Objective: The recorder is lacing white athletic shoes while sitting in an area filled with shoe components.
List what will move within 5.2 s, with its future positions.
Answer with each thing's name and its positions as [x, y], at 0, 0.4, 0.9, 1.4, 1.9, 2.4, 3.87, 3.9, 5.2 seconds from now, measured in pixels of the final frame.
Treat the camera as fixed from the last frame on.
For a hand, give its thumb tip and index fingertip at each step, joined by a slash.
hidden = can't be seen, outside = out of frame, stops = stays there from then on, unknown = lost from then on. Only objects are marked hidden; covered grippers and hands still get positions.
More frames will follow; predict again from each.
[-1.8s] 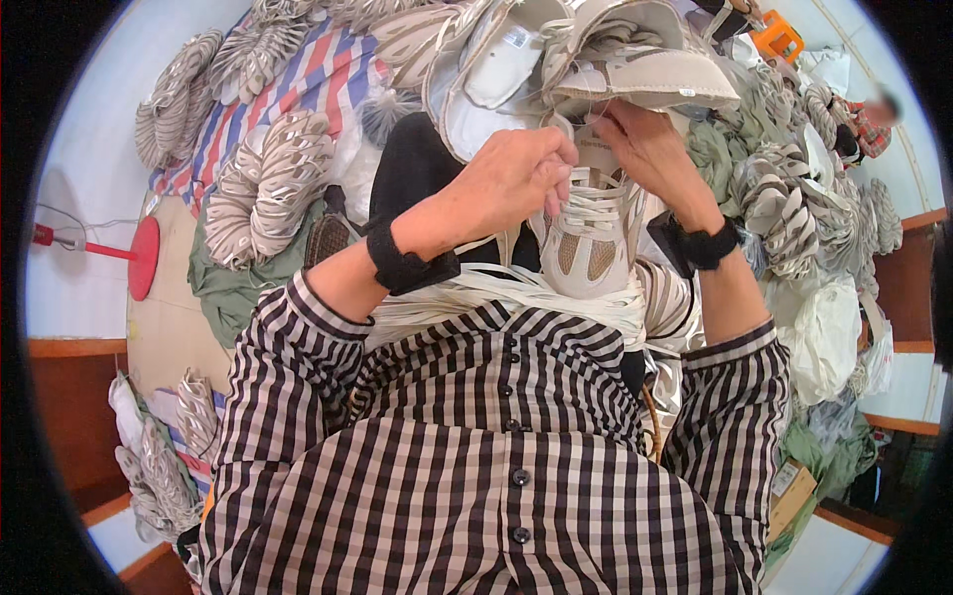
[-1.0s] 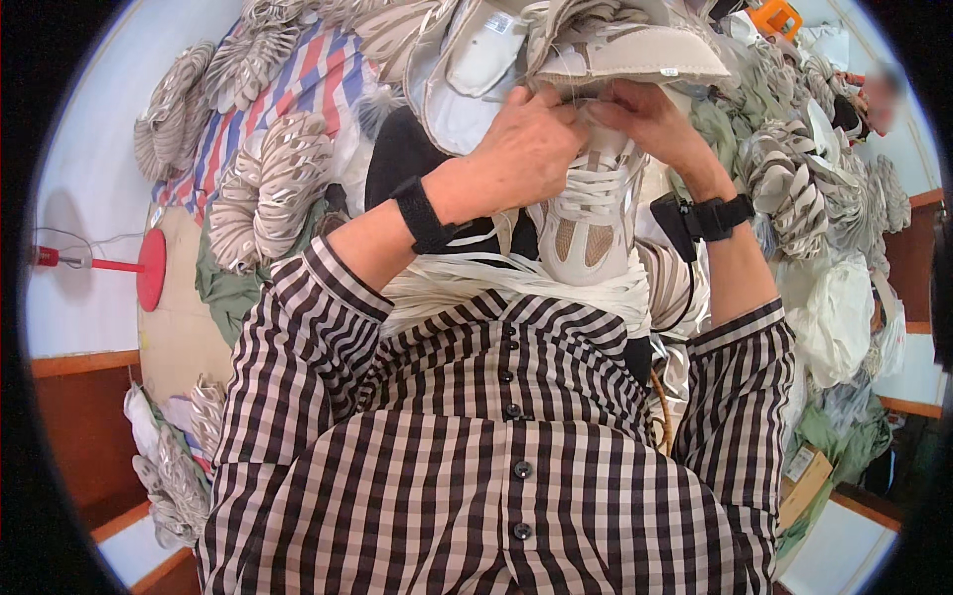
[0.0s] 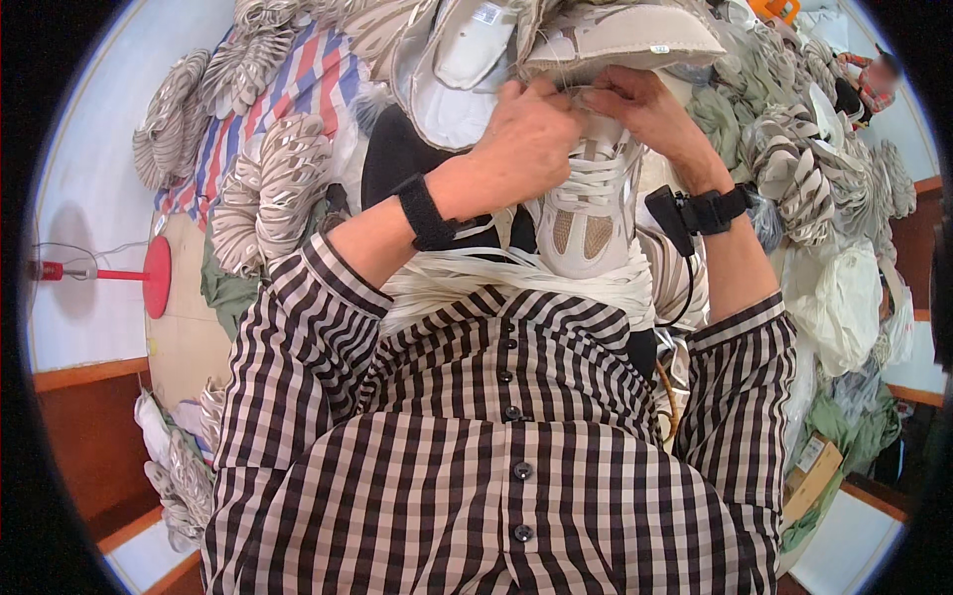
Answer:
left hand: [569, 140]/[567, 134] [585, 144]/[581, 135] [583, 144]/[579, 134] [591, 137]/[586, 84] [587, 157]/[608, 112] [586, 153]/[602, 114] [592, 160]/[597, 102] [592, 159]/[598, 102] [569, 143]/[566, 94]
right hand: [587, 95]/[596, 100] [594, 100]/[593, 95] [596, 99]/[598, 98] [600, 98]/[597, 97] [620, 102]/[629, 89] [612, 181]/[610, 170] [608, 169]/[617, 156] [608, 168]/[616, 156] [757, 235]/[755, 230]

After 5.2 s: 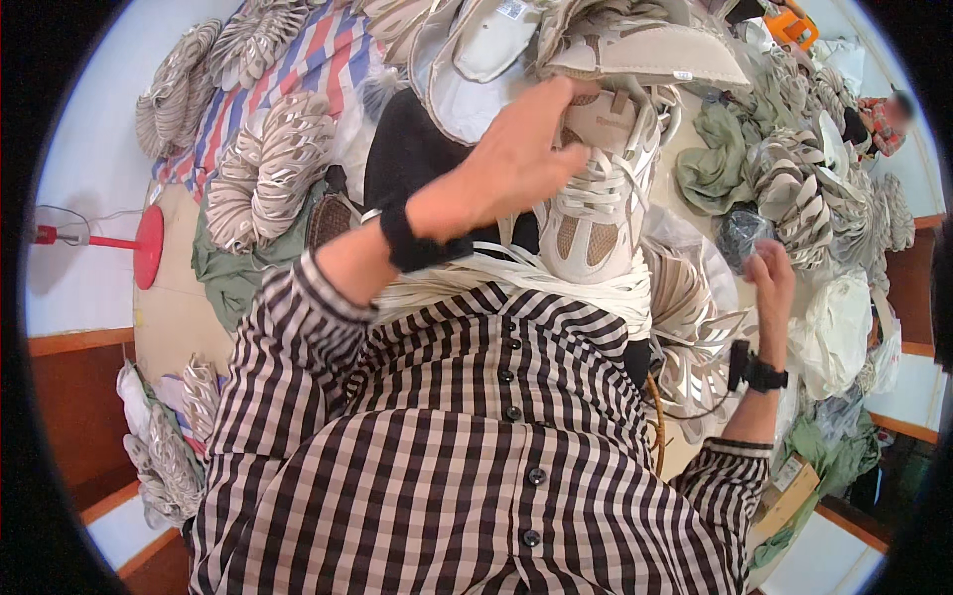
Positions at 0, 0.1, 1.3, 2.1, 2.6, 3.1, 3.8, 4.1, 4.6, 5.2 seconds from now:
left hand: [585, 145]/[587, 96] [566, 161]/[563, 107] [583, 162]/[584, 150] [586, 158]/[588, 149] [582, 162]/[586, 160] [585, 168]/[583, 165] [588, 168]/[587, 167] [586, 167]/[586, 164] [605, 150]/[598, 140] [563, 151]/[567, 133]
right hand: [756, 254]/[754, 249] [721, 219]/[719, 215] [776, 222]/[772, 208] [639, 192]/[644, 189] [641, 211]/[644, 213] [639, 183]/[619, 198] [643, 176]/[621, 196] [648, 186]/[635, 188] [697, 152]/[700, 151] [714, 177]/[715, 172]

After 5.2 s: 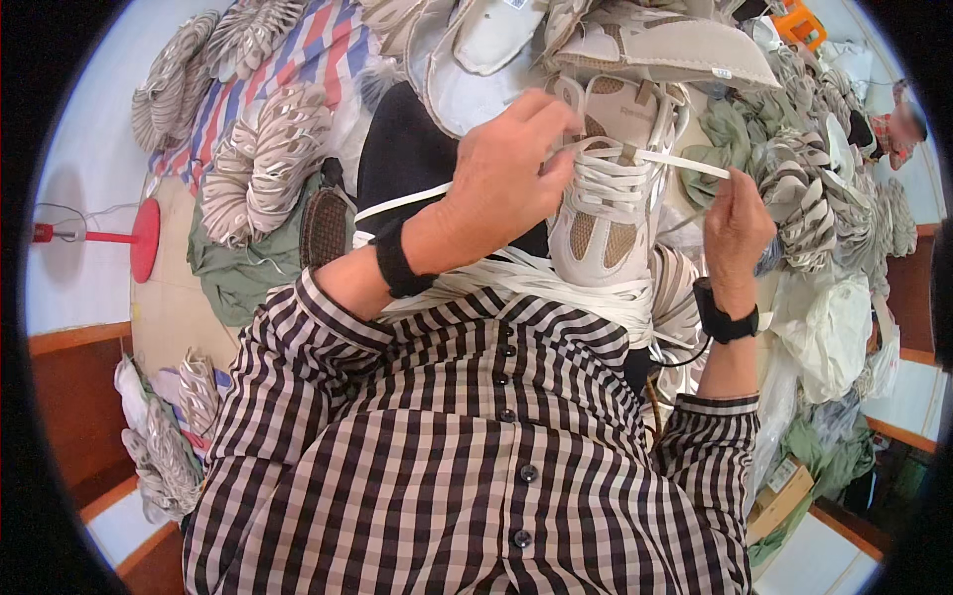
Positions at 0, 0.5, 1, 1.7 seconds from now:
left hand: [566, 149]/[572, 129] [488, 161]/[492, 158] [422, 179]/[423, 167] [254, 194]/[252, 196]
right hand: [724, 179]/[725, 174] [748, 200]/[751, 190] [778, 222]/[778, 215] [798, 327]/[797, 320]

